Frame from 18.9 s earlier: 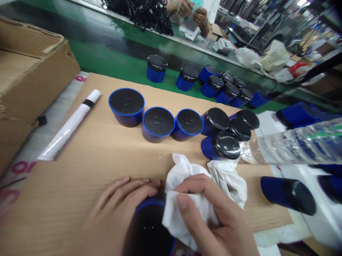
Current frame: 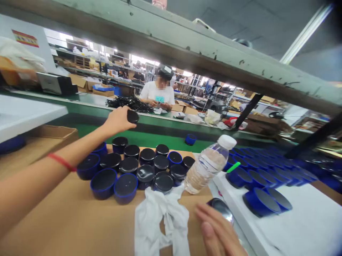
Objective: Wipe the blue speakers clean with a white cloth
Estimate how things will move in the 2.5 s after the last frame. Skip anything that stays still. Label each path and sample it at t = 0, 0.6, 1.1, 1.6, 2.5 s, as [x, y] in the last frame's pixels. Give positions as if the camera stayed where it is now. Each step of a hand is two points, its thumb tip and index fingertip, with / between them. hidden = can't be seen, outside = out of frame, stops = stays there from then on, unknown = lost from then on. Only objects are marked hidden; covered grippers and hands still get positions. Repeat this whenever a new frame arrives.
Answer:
round blue and black speaker: [131, 118] [119, 125] [110, 130] stops
round blue and black speaker: [220, 212] [186, 199] [138, 181] [104, 159] [124, 125]
left hand: [136, 119]/[128, 112] [141, 126]/[134, 114] [126, 185]/[140, 165] [117, 172]/[125, 143] [100, 145]/[101, 138]

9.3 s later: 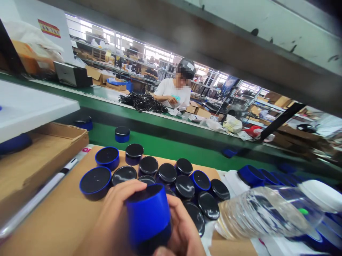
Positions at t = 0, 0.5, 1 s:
round blue and black speaker: [149, 218] [154, 223] [160, 229]

